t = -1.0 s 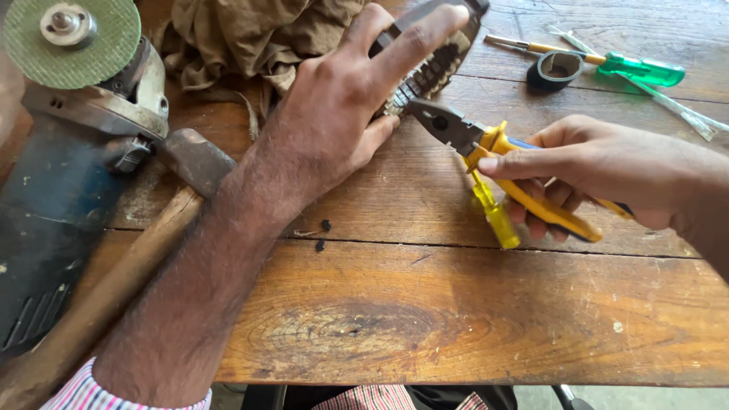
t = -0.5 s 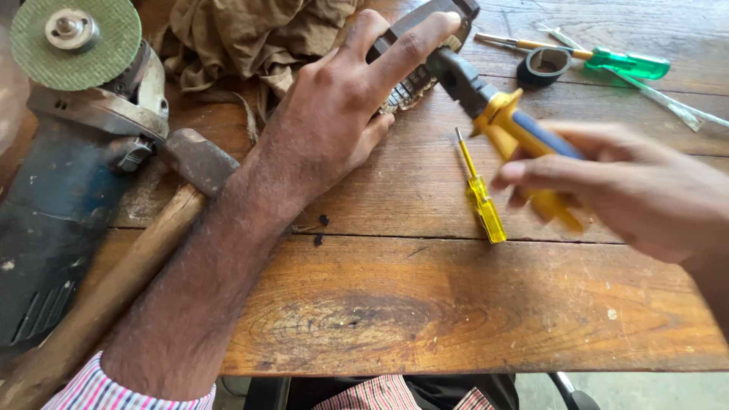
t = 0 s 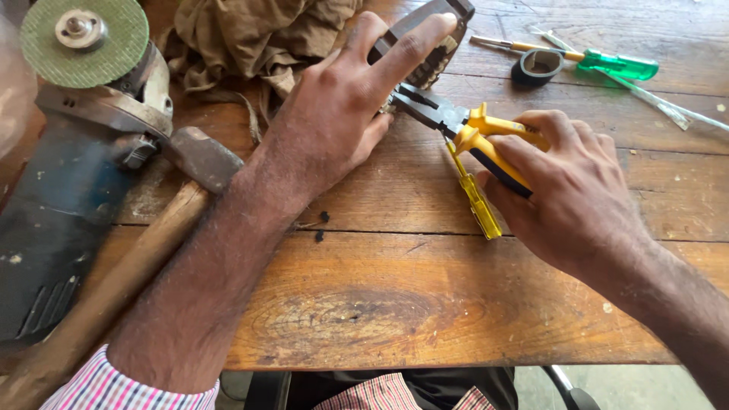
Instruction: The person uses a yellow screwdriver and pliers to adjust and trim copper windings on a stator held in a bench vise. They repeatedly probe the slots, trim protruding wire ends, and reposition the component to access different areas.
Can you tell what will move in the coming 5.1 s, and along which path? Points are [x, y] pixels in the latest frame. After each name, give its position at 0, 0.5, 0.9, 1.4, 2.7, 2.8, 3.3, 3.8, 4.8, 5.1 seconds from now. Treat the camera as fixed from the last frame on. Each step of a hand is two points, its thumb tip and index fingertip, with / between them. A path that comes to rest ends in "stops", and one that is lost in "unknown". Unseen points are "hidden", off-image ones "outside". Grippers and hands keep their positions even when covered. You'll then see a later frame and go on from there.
yellow-handled pliers: [478, 134] [478, 145] [490, 133] [483, 135] [483, 134] [482, 133] [465, 136] [527, 135] [581, 142] [581, 142]
yellow screwdriver: [470, 189] [470, 189] [470, 189] [470, 189] [470, 189] [470, 189] [470, 189] [470, 189] [488, 155] [472, 160]
dark metal stator: [418, 55] [420, 55] [423, 55] [422, 54] [427, 48] [426, 50] [424, 51] [424, 57] [440, 89] [440, 91]
left hand: [385, 107]/[441, 18] [389, 106]/[445, 19] [391, 102]/[448, 19] [387, 101]/[447, 18] [391, 92]/[450, 21] [393, 97]/[457, 13] [385, 93]/[447, 20] [394, 105]/[445, 31] [418, 162]/[455, 71] [412, 155]/[451, 73]
right hand: [484, 182]/[491, 147] [481, 183]/[506, 179] [497, 185]/[510, 154] [491, 179]/[502, 146] [480, 179]/[510, 163] [481, 177]/[512, 163] [472, 167]/[506, 188] [524, 184]/[565, 175] [470, 173]/[459, 141] [454, 184]/[446, 147]

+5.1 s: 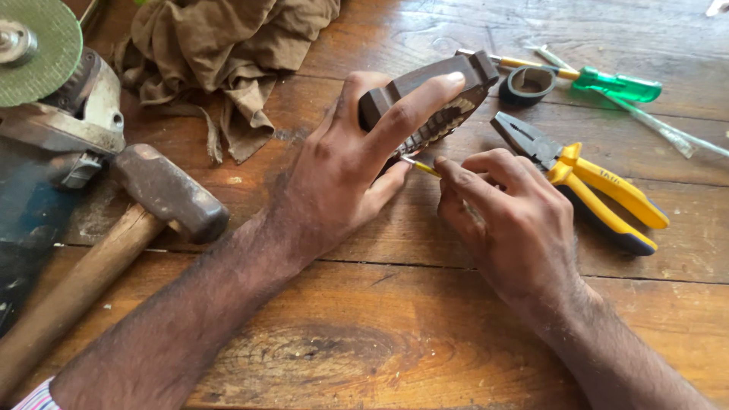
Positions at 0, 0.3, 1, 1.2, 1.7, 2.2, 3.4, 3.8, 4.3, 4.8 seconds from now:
yellow screwdriver: [458, 182] [459, 182] [454, 181] [452, 181] [458, 175] [467, 161] stops
left hand: [402, 169]/[438, 89] [414, 161]/[447, 85] [415, 159]/[451, 81] [412, 162]/[448, 83] [402, 162]/[445, 84] [406, 156]/[443, 80] [418, 158]/[441, 91] [423, 156]/[446, 84] [406, 157]/[435, 87] [400, 157]/[433, 87]
right hand: [445, 201]/[437, 163] [448, 199]/[437, 165] [442, 205]/[433, 166] [441, 201]/[432, 164] [442, 184]/[428, 158] [455, 174]/[434, 144] [443, 172]/[435, 155] [435, 158]/[454, 149] [436, 155]/[442, 146] [434, 154]/[441, 150]

